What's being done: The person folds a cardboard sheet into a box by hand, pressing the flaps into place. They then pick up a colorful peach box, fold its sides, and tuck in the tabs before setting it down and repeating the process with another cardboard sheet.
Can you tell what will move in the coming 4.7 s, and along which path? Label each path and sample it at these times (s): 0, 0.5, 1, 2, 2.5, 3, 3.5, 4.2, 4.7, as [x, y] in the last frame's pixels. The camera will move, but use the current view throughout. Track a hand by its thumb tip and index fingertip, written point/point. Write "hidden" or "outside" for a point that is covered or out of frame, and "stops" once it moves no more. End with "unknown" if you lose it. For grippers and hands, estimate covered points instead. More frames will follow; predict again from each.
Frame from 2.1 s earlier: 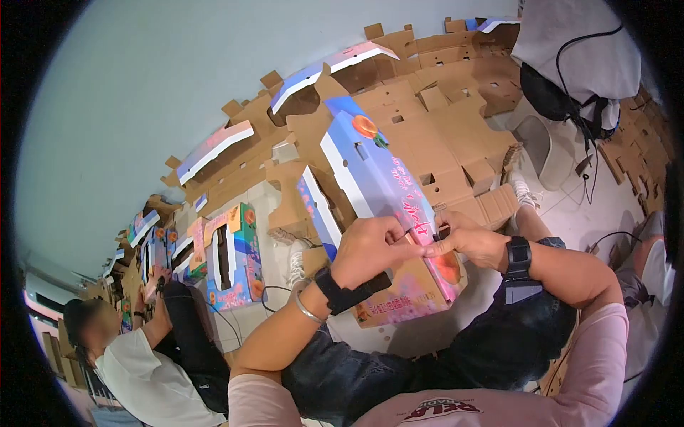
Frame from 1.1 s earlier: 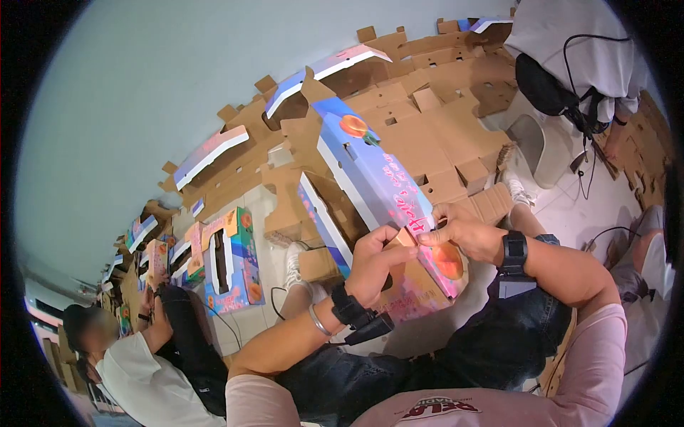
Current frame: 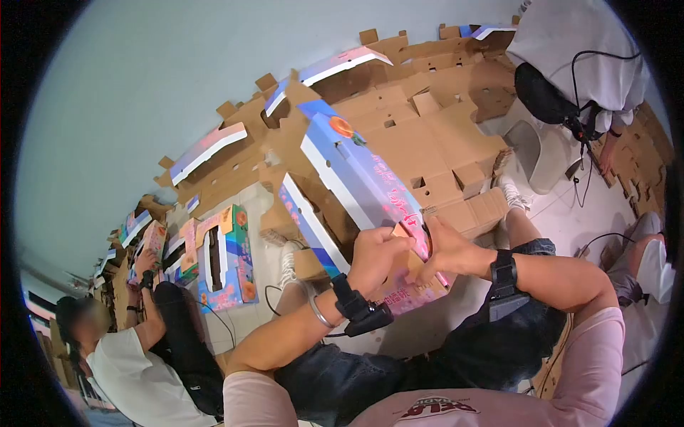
colorful peach carton with brown interior: [355, 211] [345, 202] [368, 222] [367, 212] [368, 210] [376, 197] [340, 160] [393, 188] [396, 188]
left hand: [410, 240]/[409, 246] [410, 245]/[403, 252] [415, 250]/[413, 246] [416, 246]/[409, 224] [394, 233]/[387, 208] [333, 243]/[346, 241] [332, 231]/[296, 177] [379, 254]/[368, 192] [377, 257]/[368, 195]
right hand: [419, 281]/[419, 229] [419, 279]/[413, 224] [419, 264]/[405, 249] [427, 258]/[412, 249] [415, 248]/[407, 242] [444, 210]/[428, 211] [415, 220]/[414, 188] [397, 248]/[399, 233] [392, 243]/[396, 243]

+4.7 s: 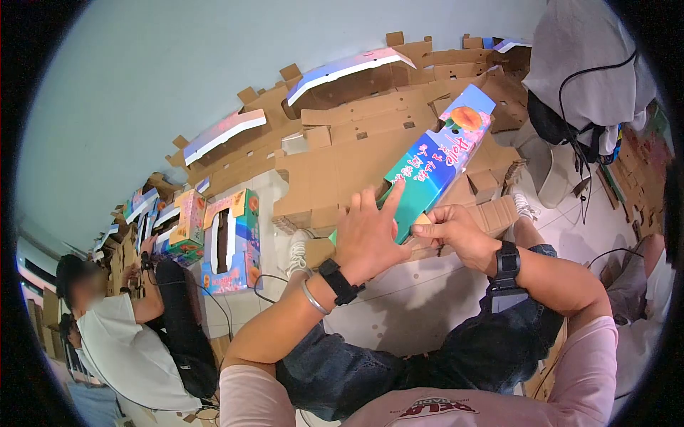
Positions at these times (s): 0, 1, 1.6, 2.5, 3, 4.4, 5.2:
colorful peach carton with brown interior: [424, 179] [421, 181] [426, 180] [427, 185] [422, 185] [416, 182] [413, 188]
left hand: [399, 243]/[398, 182] [409, 248]/[400, 185] [408, 253]/[398, 185] [400, 246]/[391, 181] [397, 243]/[383, 186] [388, 248]/[375, 184] [387, 243]/[372, 184]
right hand: [416, 230]/[419, 232] [410, 226]/[414, 231] [416, 232]/[415, 233] [427, 245]/[429, 216] [424, 258]/[422, 237] unknown

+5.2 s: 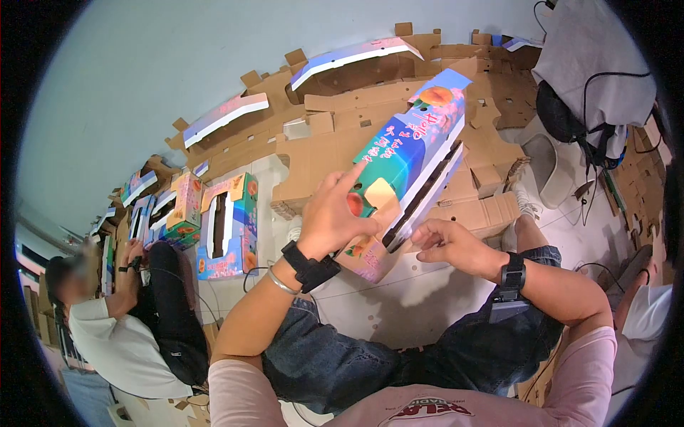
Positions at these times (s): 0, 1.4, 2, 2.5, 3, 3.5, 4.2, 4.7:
colorful peach carton with brown interior: [406, 171] [399, 188] [399, 188] [400, 192] [401, 192] [402, 197] [407, 204] [393, 196]
left hand: [375, 228]/[362, 166] [372, 222]/[357, 188] [353, 208]/[343, 190] [357, 227]/[342, 189] [351, 232]/[340, 196] [359, 227]/[343, 195] [358, 223]/[343, 197] [342, 219]/[336, 206]
right hand: [419, 256]/[416, 243] [410, 269]/[412, 256] [409, 277]/[413, 263] [419, 272]/[410, 256] [421, 252]/[420, 227] [438, 217]/[453, 193] [485, 221]/[481, 215] [507, 181]/[496, 167]

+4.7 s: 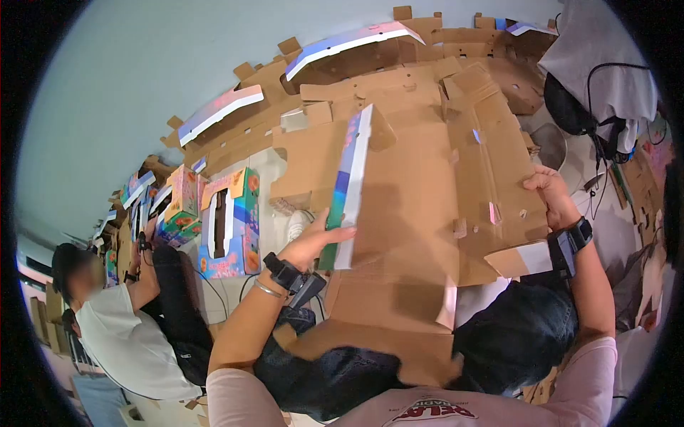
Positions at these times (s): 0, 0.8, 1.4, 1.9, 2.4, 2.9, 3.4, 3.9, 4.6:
colorful peach carton with brown interior: [406, 197] [423, 159] [411, 155] [393, 159] [389, 160] [387, 160] [391, 139] [393, 143] [405, 145]
left hand: [356, 229]/[345, 209] [318, 205]/[330, 168] [381, 232]/[380, 199] [371, 285]/[367, 250] [373, 277]/[361, 225] [366, 242]/[360, 240] [345, 206]/[327, 185] [350, 257]/[341, 209] [365, 255]/[368, 209]
right hand: [525, 185]/[513, 169] [554, 168]/[548, 145] [455, 279]/[447, 271] [505, 232]/[497, 194] [504, 232]/[490, 189] [501, 238]/[482, 189] [486, 227]/[480, 174] [490, 206]/[479, 181] [503, 194]/[501, 188]

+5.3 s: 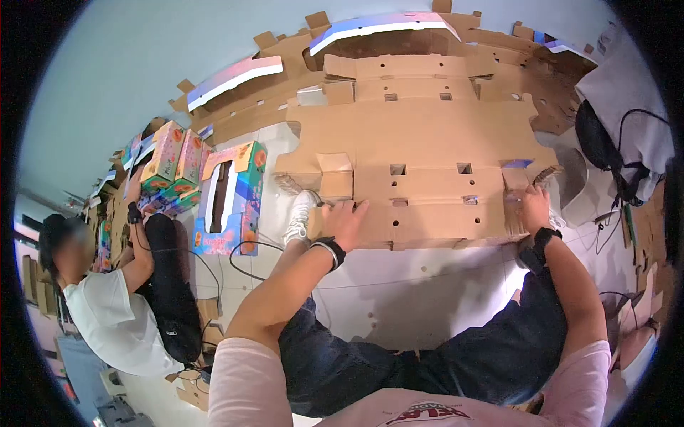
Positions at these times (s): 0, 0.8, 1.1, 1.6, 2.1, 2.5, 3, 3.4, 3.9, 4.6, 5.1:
colorful assembled peach box: [229, 199] [229, 199] [229, 199] [229, 199] [229, 199] [233, 202] [235, 200] [226, 119] [325, 104] [388, 57] [447, 101]
left hand: [355, 237]/[365, 203] [357, 207]/[346, 174] [369, 227]/[353, 191] [317, 187]/[302, 164] [253, 234]/[228, 223] [255, 235]/[229, 224] [254, 231]/[230, 226] [253, 171]/[221, 169] [363, 146]/[330, 112] [420, 112]/[390, 64] [436, 192]/[420, 146]
right hand: [521, 211]/[516, 194] [515, 198]/[517, 166] [499, 212]/[506, 186] [493, 220]/[508, 189] stops

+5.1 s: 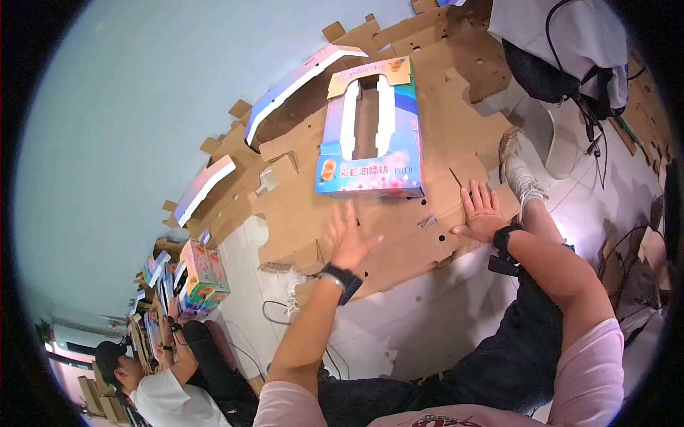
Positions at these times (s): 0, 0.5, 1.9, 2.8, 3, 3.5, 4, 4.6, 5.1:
colorful assembled peach box: [370, 130] [370, 130] [370, 130] [368, 173] [354, 215] [351, 222] stops
left hand: [382, 236]/[349, 201] [341, 263]/[315, 250] [365, 225]/[333, 186] [381, 239]/[375, 205] [387, 289]/[372, 255] [393, 293]/[373, 263] [393, 295]/[373, 265] stops

